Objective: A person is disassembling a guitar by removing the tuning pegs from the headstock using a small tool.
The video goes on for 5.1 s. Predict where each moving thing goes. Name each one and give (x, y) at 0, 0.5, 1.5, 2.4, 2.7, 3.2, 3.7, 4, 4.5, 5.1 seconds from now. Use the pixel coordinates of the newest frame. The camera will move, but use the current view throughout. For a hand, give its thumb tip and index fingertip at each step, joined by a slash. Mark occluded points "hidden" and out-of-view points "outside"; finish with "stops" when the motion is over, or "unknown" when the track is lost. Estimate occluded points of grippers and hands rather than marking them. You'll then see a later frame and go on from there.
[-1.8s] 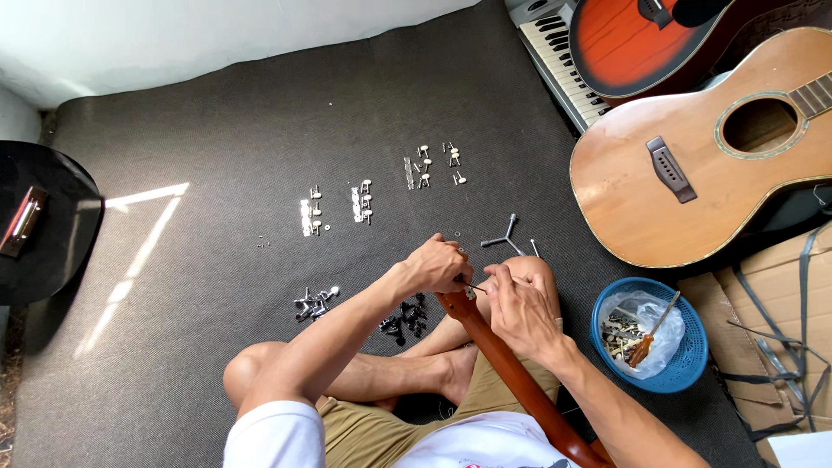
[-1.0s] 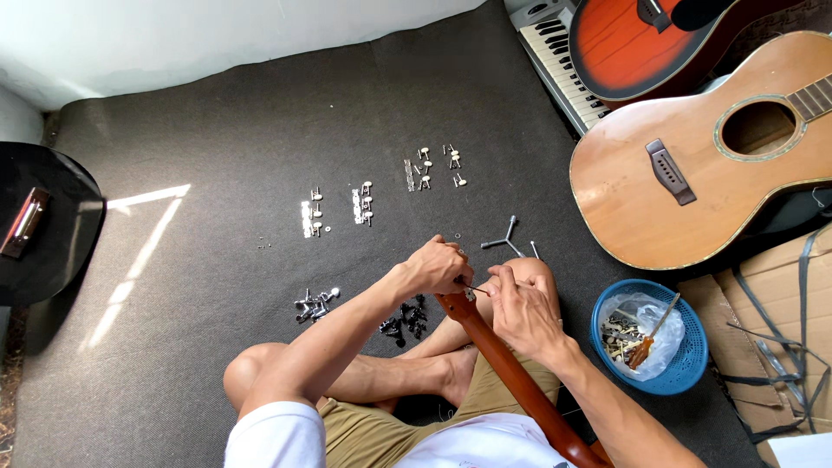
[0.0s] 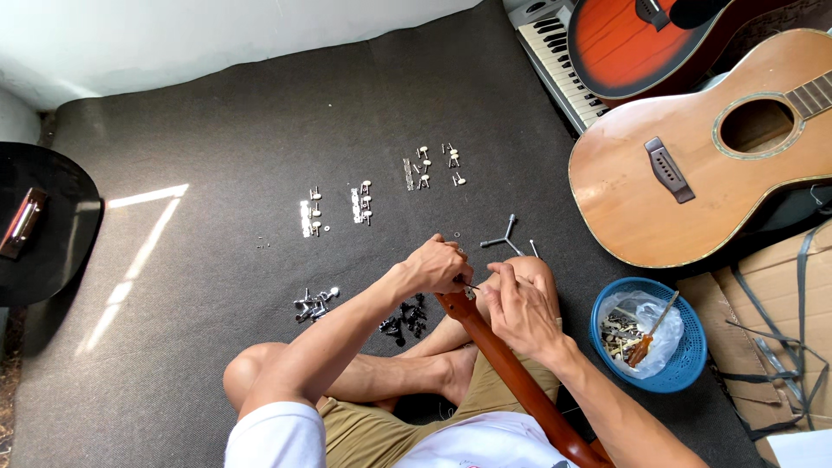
guitar with reddish-brown neck: (511, 371) (510, 372) (510, 371) (509, 370) (503, 363) (494, 353) (490, 349) (488, 347) stops

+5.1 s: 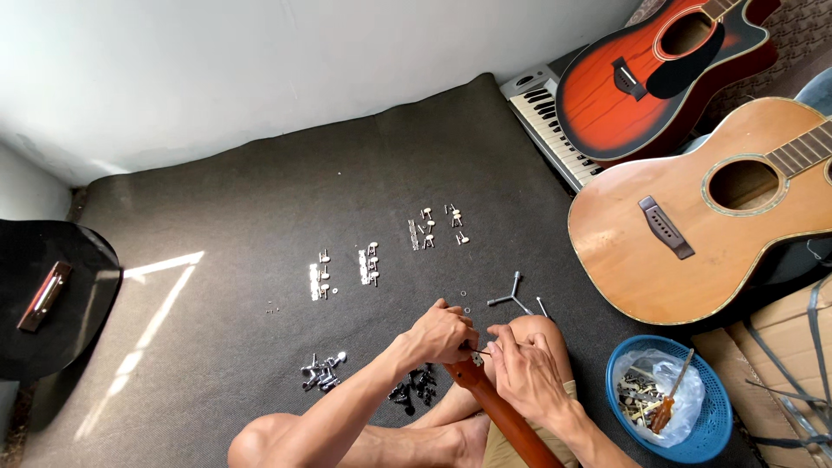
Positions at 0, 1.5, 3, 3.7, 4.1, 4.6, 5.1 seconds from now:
small red-handled screwdriver: (485, 352) (482, 352) (480, 353) (491, 353) (513, 329) (525, 311) (547, 311)
guitar with reddish-brown neck: (501, 411) (500, 413) (502, 413) (521, 434) (525, 441) (516, 433) (491, 393)
left hand: (468, 352)/(469, 348) (470, 353)/(467, 349) (471, 354)/(466, 349) (469, 355)/(467, 345) (476, 340)/(474, 338) (454, 312)/(455, 307) (436, 298)/(435, 297)
right hand: (491, 347)/(488, 333) (491, 349)/(485, 328) (490, 350)/(484, 333) (499, 352)/(492, 342) (531, 328)/(517, 317) (543, 316)/(531, 306) (554, 321)/(551, 313)

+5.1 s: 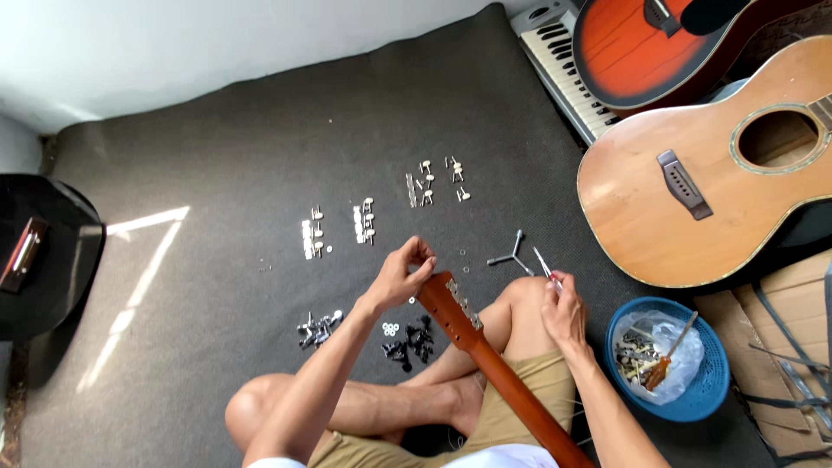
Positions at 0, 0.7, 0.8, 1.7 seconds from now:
small red-handled screwdriver: (550, 273) (530, 262) stops
left hand: (435, 262)/(433, 260) (448, 192)/(446, 196) (450, 179)/(448, 183) (449, 161)/(449, 165)
right hand: (557, 284)/(554, 275) (533, 272)/(535, 264) (534, 271)/(535, 263) (533, 263)/(534, 257)

